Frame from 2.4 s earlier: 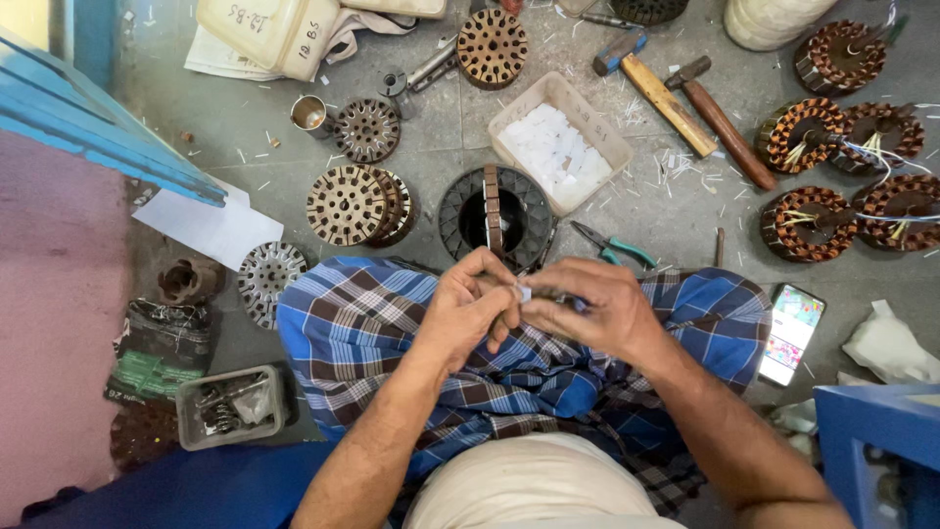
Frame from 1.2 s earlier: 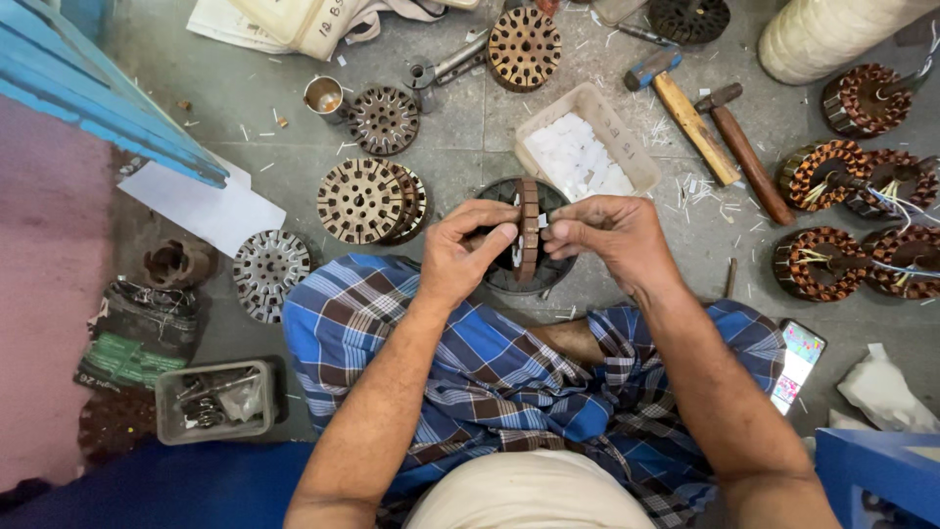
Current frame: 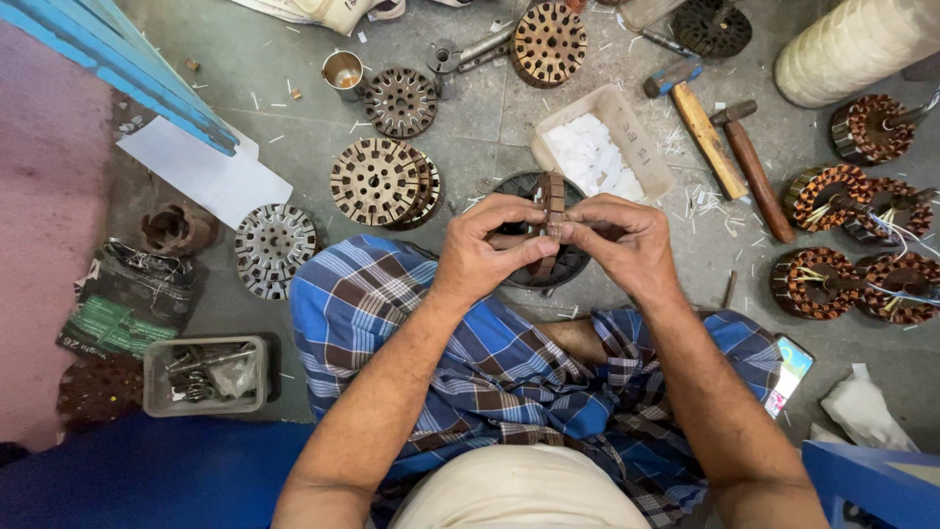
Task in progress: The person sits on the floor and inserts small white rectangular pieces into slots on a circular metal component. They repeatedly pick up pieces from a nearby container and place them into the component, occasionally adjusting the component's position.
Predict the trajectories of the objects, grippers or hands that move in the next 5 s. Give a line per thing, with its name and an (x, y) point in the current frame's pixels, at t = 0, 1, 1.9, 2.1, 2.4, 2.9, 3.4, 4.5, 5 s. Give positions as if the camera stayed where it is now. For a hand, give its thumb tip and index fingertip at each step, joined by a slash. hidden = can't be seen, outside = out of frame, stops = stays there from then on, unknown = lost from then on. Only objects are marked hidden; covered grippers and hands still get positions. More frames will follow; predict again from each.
small white insulation piece: hidden hidden hidden hidden hidden hidden hidden (584, 314) (557, 221)
left hand: (552, 246)/(542, 214) (559, 260)/(546, 223) (554, 295)/(562, 184) (554, 301)/(563, 186) (555, 295)/(554, 174) (514, 208)/(506, 152) (515, 227)/(514, 225) (576, 304)/(570, 301) (535, 223)/(537, 204)
right hand: (568, 232)/(568, 223) (569, 240)/(570, 228) (600, 199)/(598, 177) (598, 199)/(596, 194) (602, 209)/(601, 199) (602, 216)/(602, 211) (647, 192)/(649, 189) (598, 332)/(596, 303) (571, 218)/(567, 207)

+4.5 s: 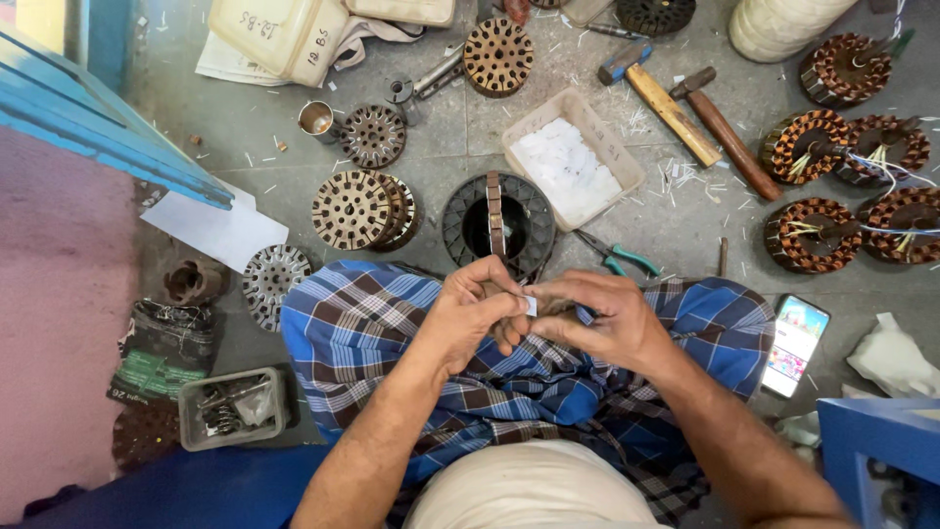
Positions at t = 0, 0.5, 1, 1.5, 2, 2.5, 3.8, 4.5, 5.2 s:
small white insulation piece: (530, 306) (503, 223) (511, 216) (514, 221) hidden hidden hidden hidden hidden
small white insulation piece: hidden hidden hidden hidden hidden hidden (568, 186) (534, 271) (541, 317)
left hand: (524, 298)/(517, 295) (479, 228)/(479, 210) (485, 229)/(484, 212) (486, 226)/(487, 211) (491, 239)/(480, 219) (491, 241)/(479, 220) (506, 297)/(482, 185) (520, 285)/(526, 274) (537, 310)/(535, 307)
right hand: (545, 321)/(538, 293) (515, 218)/(511, 209) (512, 214)/(511, 207) (517, 222)/(516, 213) (518, 231)/(517, 223) (511, 231)/(509, 220) (565, 194)/(569, 180) (545, 311)/(544, 296) (551, 312)/(551, 300)

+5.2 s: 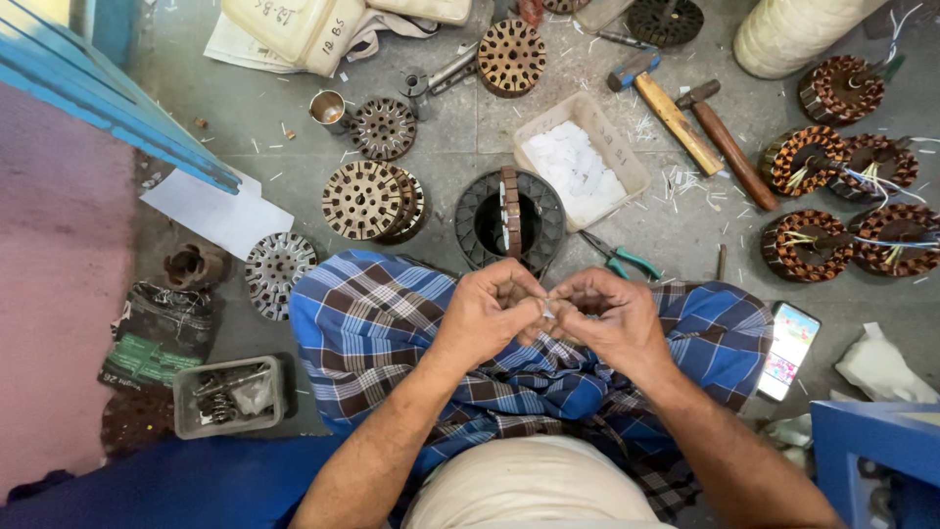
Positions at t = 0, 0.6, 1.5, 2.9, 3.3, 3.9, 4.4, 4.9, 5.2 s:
small white insulation piece: (546, 310) (545, 283) hidden hidden hidden (588, 368) (544, 316) (509, 210) (509, 210)
left hand: (543, 302)/(542, 299) (541, 284)/(539, 276) outside outside outside (572, 384)/(571, 360) (533, 309)/(528, 303) (485, 219)/(485, 203) (488, 222)/(487, 206)
right hand: (556, 306)/(556, 294) (556, 294)/(553, 278) outside outside outside (607, 373)/(613, 355) (557, 335)/(551, 298) (520, 210)/(516, 199) (519, 215)/(513, 208)

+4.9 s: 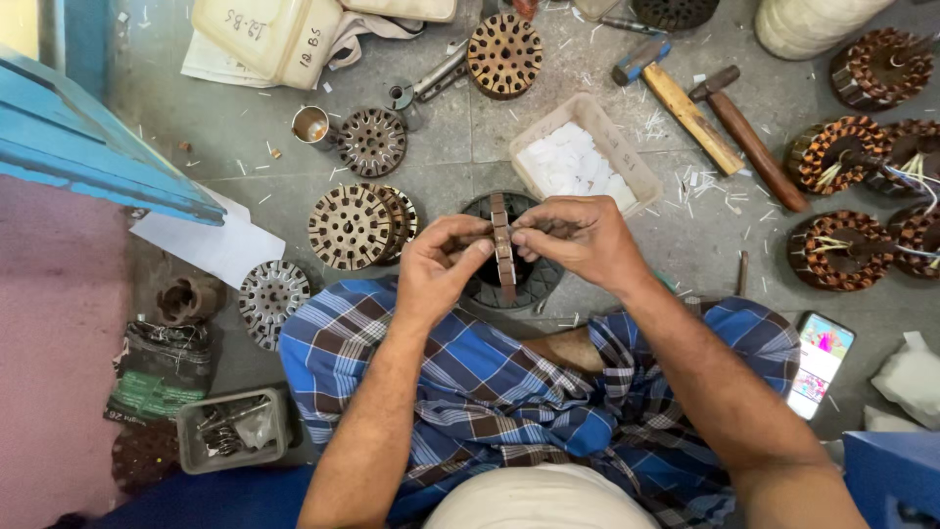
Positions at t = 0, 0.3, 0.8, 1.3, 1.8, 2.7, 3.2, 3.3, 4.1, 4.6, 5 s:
reddish-brown slotted stator core: (502, 247) (501, 249) (501, 251) (503, 250) (504, 255) (503, 253) (501, 255) (492, 252) (196, 251) (251, 308) (262, 307)
left hand: (485, 246)/(485, 228) (488, 249)/(488, 231) (491, 248)/(488, 232) (492, 246)/(490, 232) (493, 250)/(491, 235) (505, 288)/(487, 252) (505, 283)/(484, 245) (499, 279)/(481, 242) (152, 286)/(166, 274) (203, 313)/(213, 316) (220, 311)/(210, 322)
right hand: (523, 236)/(519, 223) (521, 241)/(516, 233) (524, 236)/(519, 227) (534, 235)/(533, 224) (525, 245)/(523, 231) (527, 257)/(524, 243) (522, 262)/(514, 230) (521, 278)/(503, 240) (565, 256)/(566, 229) (562, 209)/(561, 184) (568, 218)/(567, 198)

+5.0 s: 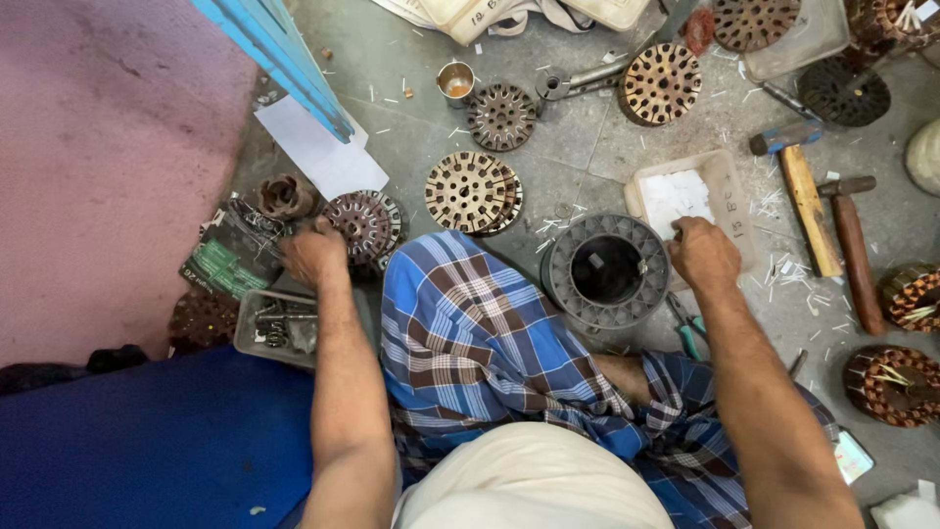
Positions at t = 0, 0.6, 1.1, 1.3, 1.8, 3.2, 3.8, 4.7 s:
reddish-brown slotted stator core: (357, 226) (377, 229) stops
brass-coloured slotted stator core: (466, 191) (491, 194) (640, 258) (637, 265) (642, 269) (648, 254) stops
small white insulation piece: hidden hidden (708, 237) (705, 235) (705, 236) (685, 321) (657, 329) (648, 250)
left hand: (325, 217)/(310, 224) (491, 239)/(499, 151) (634, 316)/(652, 201) (626, 318)/(660, 221) (636, 321)/(662, 221) (639, 309)/(635, 309) (653, 338)/(654, 327) (629, 260)/(633, 244)
right hand: (668, 247)/(673, 228) (671, 245)/(672, 240) (713, 247)/(720, 236) (712, 251)/(719, 240) (706, 253)/(714, 242) (694, 327)/(697, 307) (663, 339)/(667, 332) (658, 260)/(658, 249)

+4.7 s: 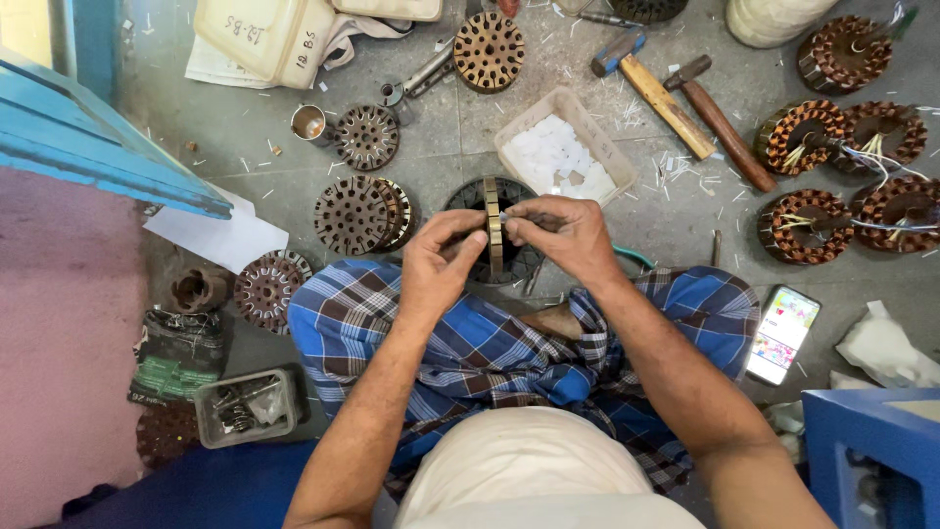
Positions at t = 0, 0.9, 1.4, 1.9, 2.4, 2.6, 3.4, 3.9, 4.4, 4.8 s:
brass-coloured slotted stator core: (493, 228) (494, 234) (494, 233) (494, 233) (503, 239) (503, 239) (491, 169) (503, 180) (481, 195) (481, 195)
lidded plastic box marked 12-BS: (264, 31) (264, 31) (264, 31) (264, 31) (264, 31) (264, 31) (264, 31) (264, 31) outside outside
small white insulation piece: (504, 217) (506, 224) (507, 217) (507, 224) (580, 181) (575, 171) hidden hidden hidden hidden
left hand: (481, 235)/(481, 218) (486, 239)/(485, 223) (486, 240)/(486, 223) (484, 240)/(484, 221) (472, 229)/(476, 214) (428, 189)/(428, 172) (346, 53)/(336, 14) outside (268, 9)/(284, 30) outside
right hand: (515, 223)/(513, 213) (513, 234)/(510, 221) (512, 225)/(511, 218) (514, 236)/(511, 221) (575, 200)/(581, 173) (574, 188)/(578, 163) (487, 237)/(482, 110) (494, 244)/(498, 118) (539, 196)/(531, 142) (539, 218)/(547, 126)

